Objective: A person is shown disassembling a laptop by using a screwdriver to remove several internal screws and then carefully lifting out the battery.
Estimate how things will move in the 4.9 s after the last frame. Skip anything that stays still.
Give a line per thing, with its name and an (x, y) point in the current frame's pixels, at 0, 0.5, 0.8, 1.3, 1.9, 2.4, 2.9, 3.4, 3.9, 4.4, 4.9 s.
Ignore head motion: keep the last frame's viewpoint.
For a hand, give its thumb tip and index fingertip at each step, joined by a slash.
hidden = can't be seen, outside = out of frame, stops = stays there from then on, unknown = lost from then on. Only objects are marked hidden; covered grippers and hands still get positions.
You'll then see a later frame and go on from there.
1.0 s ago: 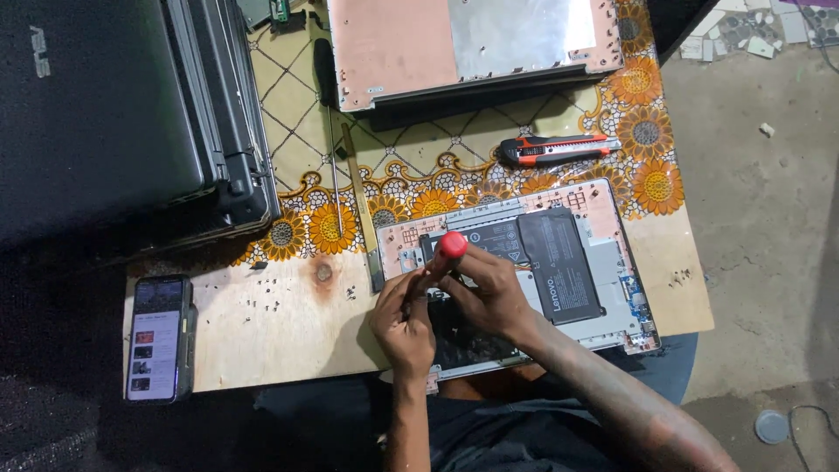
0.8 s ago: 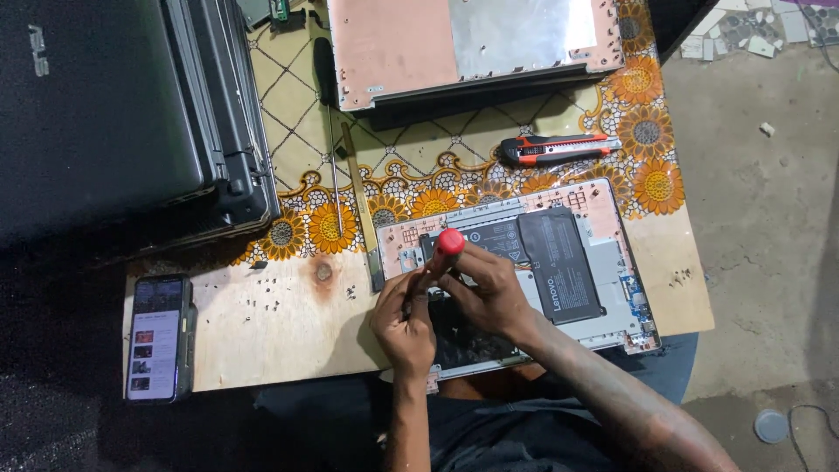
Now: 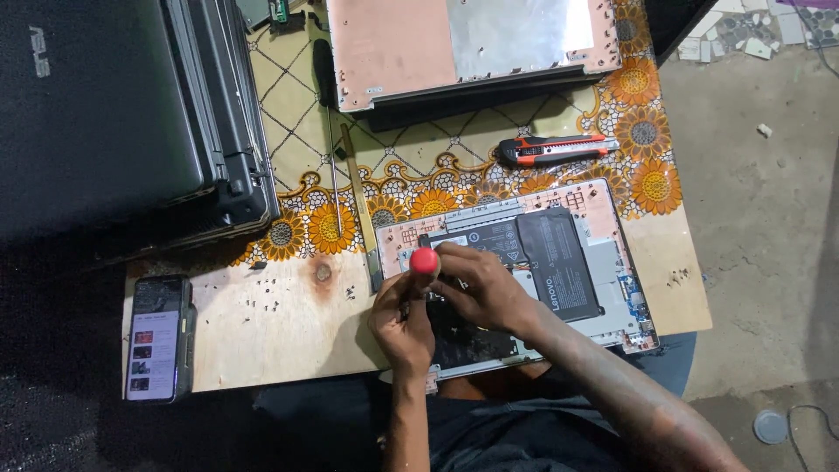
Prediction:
red and brown screwdriver: (423, 269) (420, 267) (425, 266) (478, 224) (482, 236) (504, 219) (509, 221) (628, 244) (659, 258) (658, 256) (652, 255)
left hand: (417, 279)/(422, 275) (415, 280)/(419, 276) (415, 279)/(421, 274) (425, 281)/(424, 267) (423, 281)/(426, 271) (421, 281)/(421, 268) (417, 282)/(417, 268) (409, 255)/(411, 242) (419, 47)/(421, 28) (410, 44)/(422, 32) (398, 39)/(421, 24)
right hand: (424, 280)/(430, 285) (431, 279)/(418, 282) (428, 280)/(426, 284) (457, 252)/(446, 257) (446, 264)/(443, 252) (468, 254)/(463, 237) (472, 255)/(469, 238) (579, 269)/(580, 249) (614, 278)/(618, 258) (615, 279)/(615, 262) (614, 279)/(611, 260)

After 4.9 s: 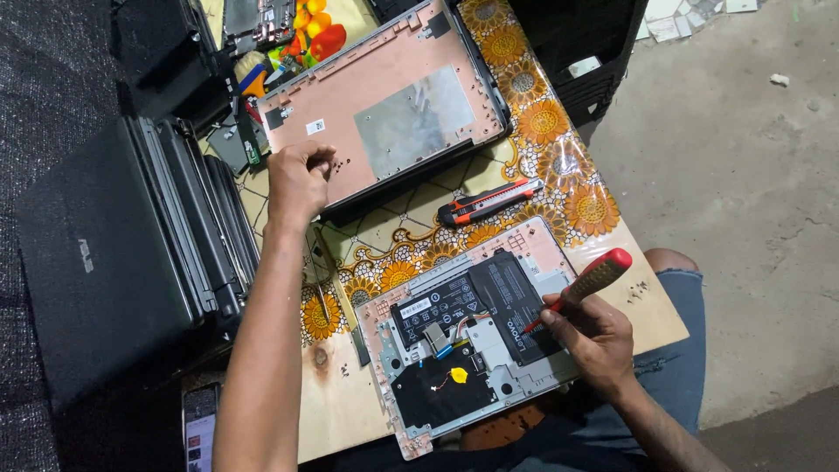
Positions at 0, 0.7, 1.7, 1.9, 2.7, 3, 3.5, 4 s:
red and brown screwdriver: (579, 287) (590, 286) (595, 286) (598, 287) (550, 298) (543, 299) (559, 282) (405, 241)
black Lenovo laptop battery: (475, 298) (475, 298) (483, 303) (481, 302) (475, 316) (476, 314) (444, 314) (301, 394)
left hand: (321, 167)/(335, 151) (335, 181)/(332, 177) (471, 327)/(457, 324) (468, 323)/(462, 324) (464, 320)/(463, 331) (459, 361)/(452, 287) (410, 327)/(391, 281) (286, 436)/(348, 357)
right hand: (548, 318)/(546, 299) (556, 316)/(557, 297) (562, 319)/(561, 300) (563, 318)/(564, 299) (533, 329)/(522, 311) (528, 332)/(521, 324) (552, 333)/(536, 335) (420, 258)/(426, 246)

